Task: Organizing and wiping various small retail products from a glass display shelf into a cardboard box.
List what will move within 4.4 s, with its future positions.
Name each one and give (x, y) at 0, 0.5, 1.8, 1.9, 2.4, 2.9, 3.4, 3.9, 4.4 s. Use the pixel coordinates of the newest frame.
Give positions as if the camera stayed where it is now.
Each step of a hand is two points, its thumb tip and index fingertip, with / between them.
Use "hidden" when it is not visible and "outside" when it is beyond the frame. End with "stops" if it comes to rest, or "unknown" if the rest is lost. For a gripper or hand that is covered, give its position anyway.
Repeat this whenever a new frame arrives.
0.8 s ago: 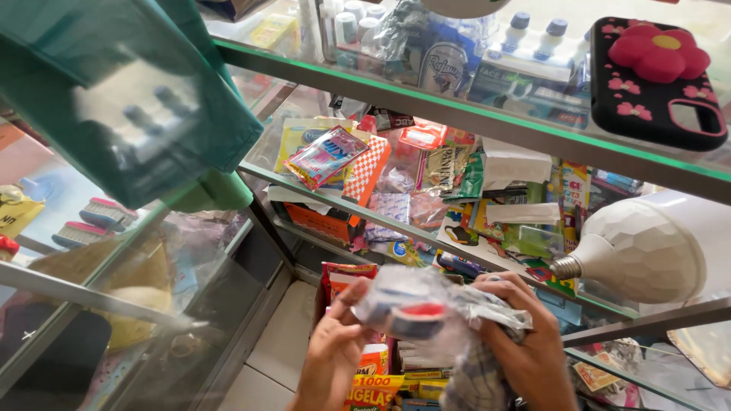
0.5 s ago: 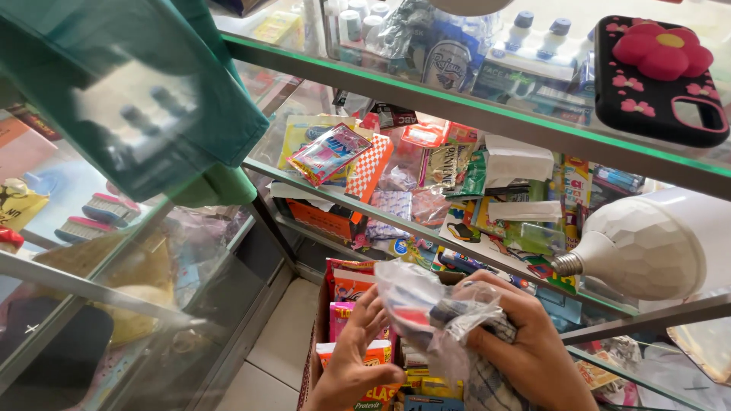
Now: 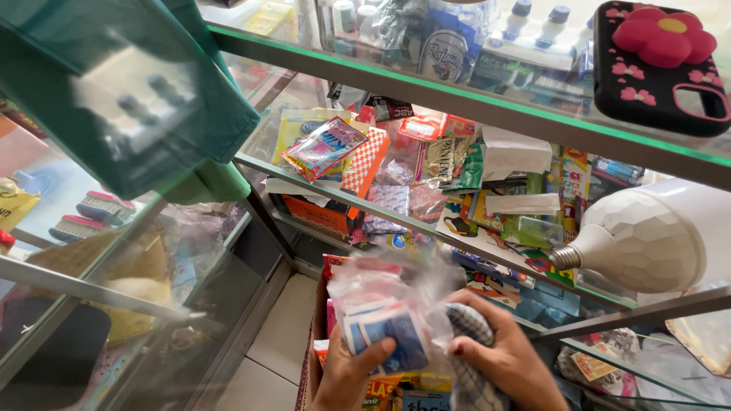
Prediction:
clear plastic bag of blue and red packets: (386, 316) (357, 300) (388, 357) (386, 361) (407, 365) (400, 389) outside outside outside
checkered cloth: (471, 354) (425, 356) (472, 359) (474, 362) (464, 353) (457, 374) outside (421, 409) (501, 397)
left hand: (392, 344)/(388, 307) (349, 337)/(370, 309) (390, 368)/(368, 313) (391, 372)/(370, 313) (395, 381)/(402, 318) outside/(390, 335) outside/(354, 389) outside/(351, 372) (316, 188)/(307, 167)
right hand: (451, 346)/(443, 318) (407, 354)/(413, 331) (457, 359)/(453, 339) (459, 362)/(456, 335) (433, 351)/(448, 317) (426, 391)/(426, 365) outside/(384, 407) outside/(411, 385) (484, 405)/(479, 376)

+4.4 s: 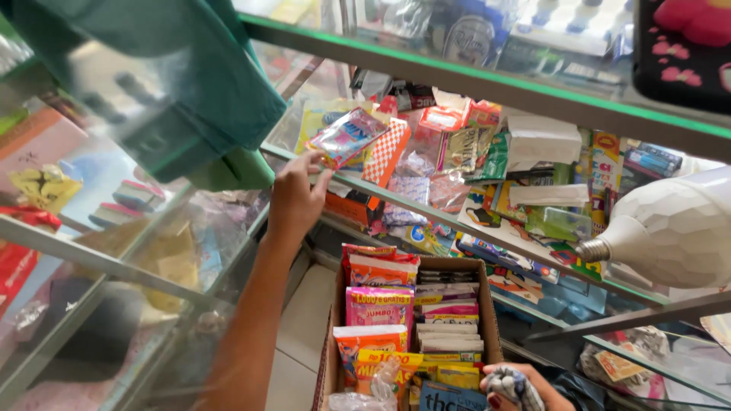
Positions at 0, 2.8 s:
checkered cloth: (514, 388) (452, 351)
right hand: (497, 396)/(493, 367) (438, 371)/(431, 339)

